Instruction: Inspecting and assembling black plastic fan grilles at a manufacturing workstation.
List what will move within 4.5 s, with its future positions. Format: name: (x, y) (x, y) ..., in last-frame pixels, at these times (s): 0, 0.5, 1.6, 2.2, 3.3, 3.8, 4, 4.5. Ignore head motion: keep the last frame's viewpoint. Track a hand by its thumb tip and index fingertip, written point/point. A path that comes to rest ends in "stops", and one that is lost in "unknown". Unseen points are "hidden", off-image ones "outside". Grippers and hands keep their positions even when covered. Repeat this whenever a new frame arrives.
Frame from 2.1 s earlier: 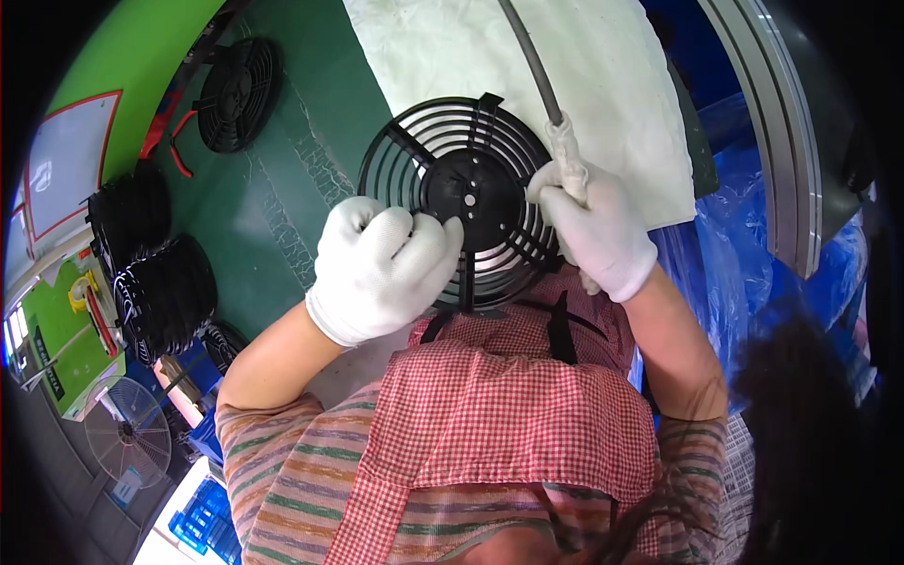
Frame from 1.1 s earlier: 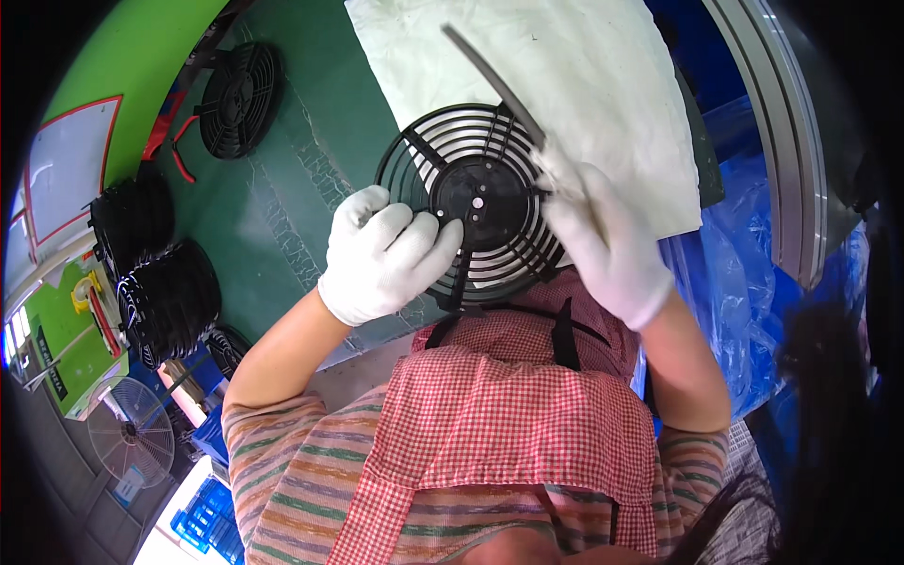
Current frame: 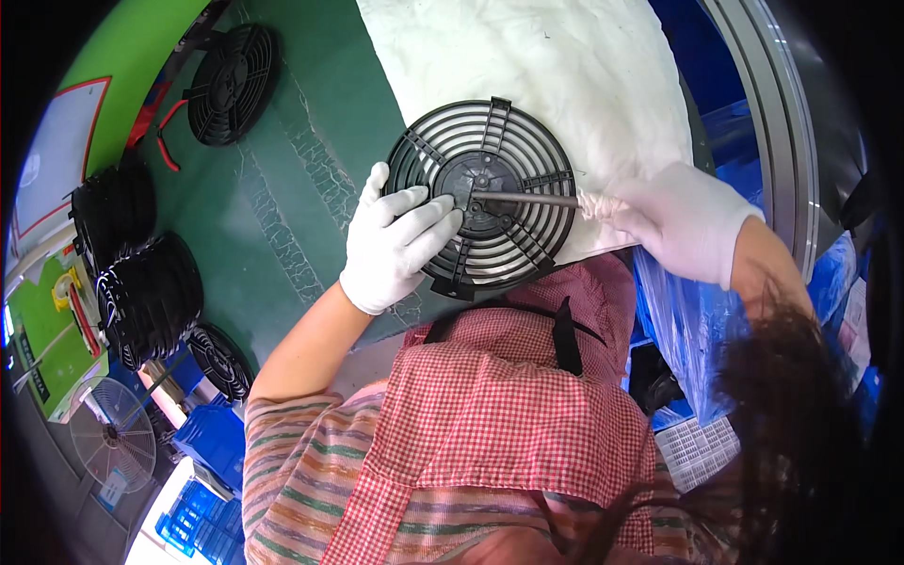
black plastic fan grille: (480, 195) (489, 201) (422, 211) (426, 248) (408, 256) (408, 256) (408, 256) (462, 195)
metal file with cloth-wrapped handle: (593, 205) (639, 181) (553, 103) stops
red-handled cutting pliers: (168, 129) (168, 129) (168, 129) (168, 129) (185, 125) (322, 140) (525, 192) (589, 208)
left hand: (433, 240)/(454, 218) (426, 246)/(462, 219) (375, 196)/(388, 180) (427, 181)/(438, 152) (180, 142)/(187, 133) (336, 233)/(351, 241) (536, 302)/(519, 259) (434, 201)/(389, 159)
right hand: (627, 213)/(613, 199) (637, 217)/(641, 188) (598, 151)/(598, 110) (509, 197)/(493, 172) (578, 208)/(568, 203) (471, 228)/(513, 66) (526, 257)/(511, 90) (563, 206)/(577, 166)

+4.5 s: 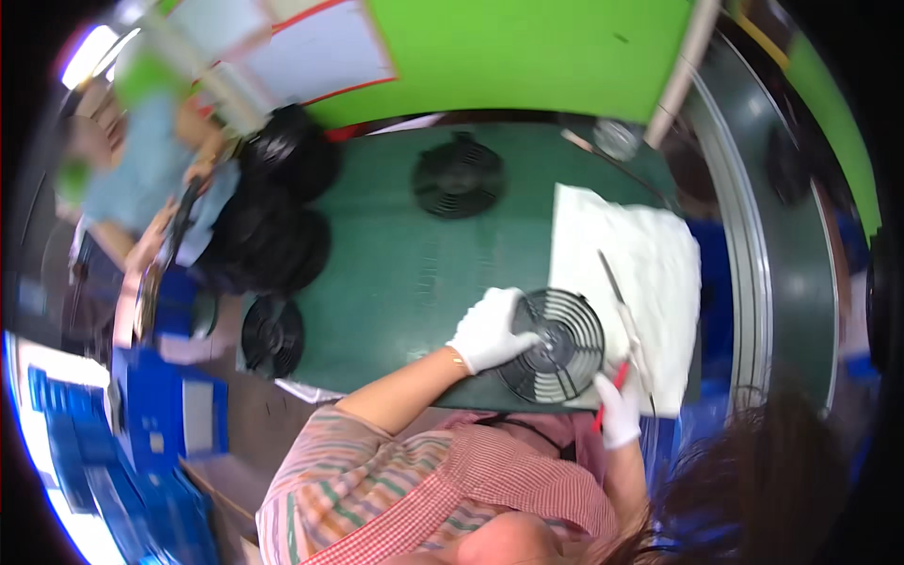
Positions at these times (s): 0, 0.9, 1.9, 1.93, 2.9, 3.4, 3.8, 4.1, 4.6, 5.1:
black plastic fan grille: (551, 345) (541, 328) (528, 337) (528, 337) (526, 344) (520, 350) (522, 361) (524, 354) (534, 335) (526, 299)
red-handled cutting pliers: (616, 384) (597, 381) (578, 350) (578, 349) (571, 355) (559, 356) (560, 367) (571, 360) (570, 354) (619, 343)
left hand: (534, 339)/(519, 301) (481, 301)/(507, 297) (471, 300)/(500, 298) (470, 299)/(500, 298) (471, 300)/(496, 298) (469, 304)/(493, 300) (481, 309)/(507, 303) (471, 314)/(502, 302) (470, 310)/(502, 301) (468, 318)/(491, 300)
right hand: (602, 378)/(617, 360) (600, 409)/(599, 363) (586, 371)/(582, 337) (586, 370)/(581, 337) (578, 375)/(580, 345) (573, 380)/(574, 357) (578, 385)/(567, 363) (588, 380)/(578, 348) (580, 376)/(584, 340) (597, 365)/(617, 321)

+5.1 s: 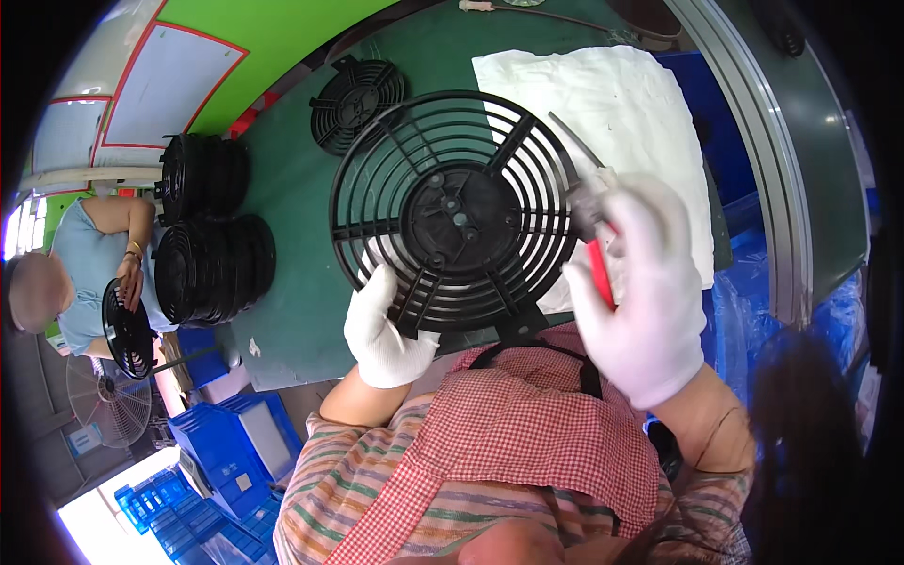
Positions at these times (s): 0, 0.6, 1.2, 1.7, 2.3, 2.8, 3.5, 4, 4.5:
black plastic fan grille: (458, 216) (531, 294) (458, 208) (454, 212) (458, 213) (457, 218) (469, 218) (467, 253) (462, 217)
red-handled cutting pliers: (596, 240) (596, 187) (528, 285) (506, 256) (499, 250) (499, 252) (611, 245) (613, 241) (526, 303)
left hand: (386, 277)/(412, 239) (455, 327)/(482, 241) (385, 285)/(347, 237) (397, 301)/(344, 260) (406, 303)/(349, 263) (399, 304)/(345, 264) (354, 283)/(388, 234) (295, 310)/(393, 226) (385, 278)/(395, 209)
right hand: (582, 270)/(588, 205) (591, 230)/(583, 179) (537, 317)/(536, 246) (514, 286)/(525, 240) (509, 275)/(524, 252) (523, 279)/(521, 256) (582, 240)/(571, 203) (593, 239)/(576, 195) (532, 310)/(507, 246)

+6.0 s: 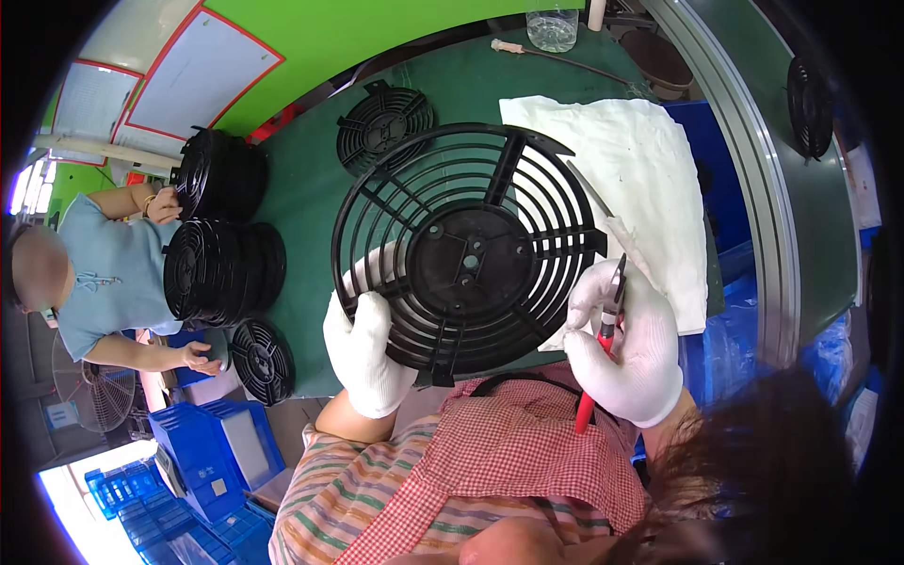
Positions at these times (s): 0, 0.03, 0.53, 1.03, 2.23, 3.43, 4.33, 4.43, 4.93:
black plastic fan grille: (469, 257) (467, 257) (476, 266) (493, 288) (499, 294) (438, 313) (397, 274) (367, 261) (291, 279)
red-handled cutting pliers: (607, 325) (606, 324) (554, 296) (561, 330) (560, 337) (557, 364) (534, 292) stops
left hand: (376, 297)/(379, 255) (374, 298)/(377, 255) (449, 367)/(451, 348) (472, 364)/(503, 368) (467, 342)/(494, 328) (350, 342)/(399, 287) (331, 333)/(368, 279) (313, 328)/(345, 273) (281, 349)/(289, 283)
right hand: (568, 334)/(573, 298) (569, 329)/(575, 298) (554, 278)/(561, 267) (587, 286)/(570, 228) (580, 304)/(564, 242) (522, 289)/(497, 223) (532, 260)/(525, 197) (501, 282)/(469, 235) (332, 309)/(279, 270)

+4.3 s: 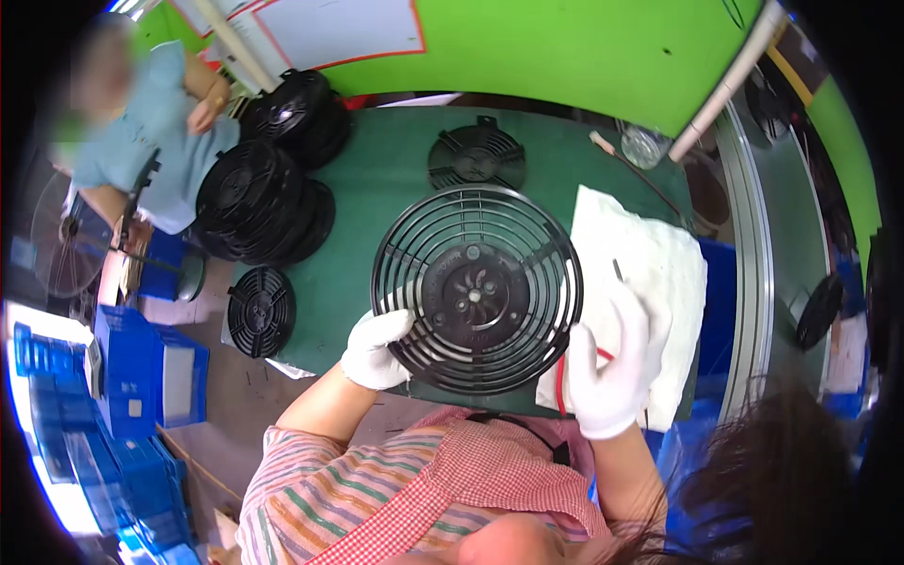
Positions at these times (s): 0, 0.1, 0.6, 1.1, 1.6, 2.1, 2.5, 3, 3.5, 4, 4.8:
black plastic fan grille: (476, 292) (455, 271) (367, 252) (360, 242) (352, 236) (368, 227) (222, 170) (204, 178) (223, 182) (233, 179) (225, 197)
black plastic fan grille: (819, 311) (819, 311) (819, 311) (819, 311) (819, 311) (819, 311) (819, 311) (819, 311) (822, 334) (793, 400) (747, 357)
left hand: (395, 316)/(443, 285) (379, 304)/(426, 270) (335, 309)/(368, 253) (333, 296)/(368, 245) (329, 299)/(359, 236) (336, 284)/(373, 231) (207, 208)/(214, 183) (199, 179)/(205, 170) (205, 207)/(204, 187) (194, 209)/(194, 221) (226, 227)/(224, 230)
right hand: (587, 327)/(612, 280) (561, 334)/(566, 289) (408, 296)/(383, 237) (395, 289)/(382, 228) (390, 286)/(374, 215) (397, 281)/(384, 226) (540, 328)/(525, 293) (728, 386)/(735, 373) (797, 341)/(803, 338) (781, 434)/(783, 401) (769, 393)/(760, 365)

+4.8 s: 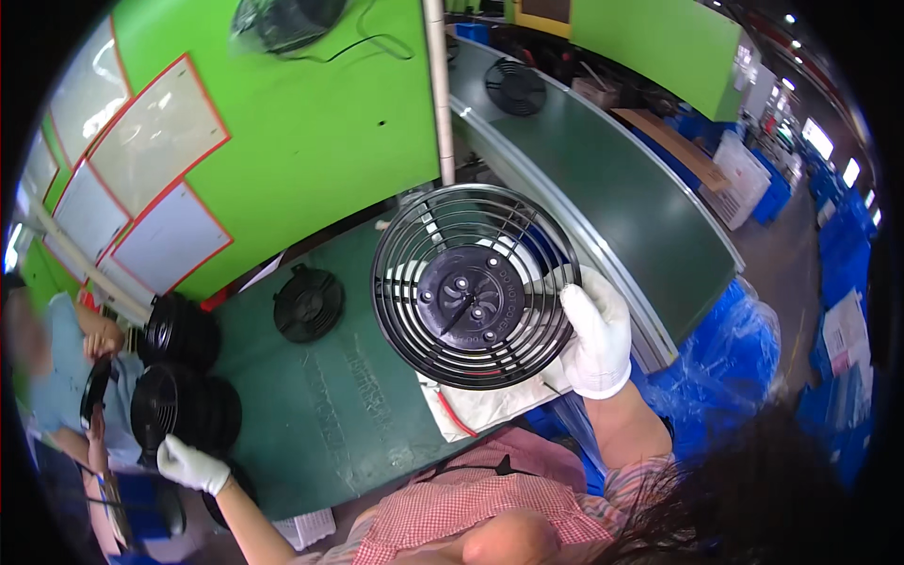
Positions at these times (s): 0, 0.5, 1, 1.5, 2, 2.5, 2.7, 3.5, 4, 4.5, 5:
black plastic fan grille: (475, 291) (340, 358) (265, 370) (262, 374) (263, 373) (263, 375) (263, 376) (265, 375) (266, 375) (268, 375) (275, 372)
left hand: (172, 430)/(172, 434) (308, 412)/(336, 370) (278, 409)/(289, 378) (274, 416)/(280, 382) (278, 414)/(280, 383) (281, 418)/(281, 385) stops
right hand: (571, 287)/(550, 279) (396, 312)/(386, 300) (325, 372)/(281, 373) (319, 386)/(277, 380) (325, 385)/(280, 377) (329, 386)/(276, 374) (331, 390)/(279, 379) (339, 394)/(284, 386) (338, 396)/(284, 386) (340, 393)/(283, 376) (347, 398)/(290, 376)

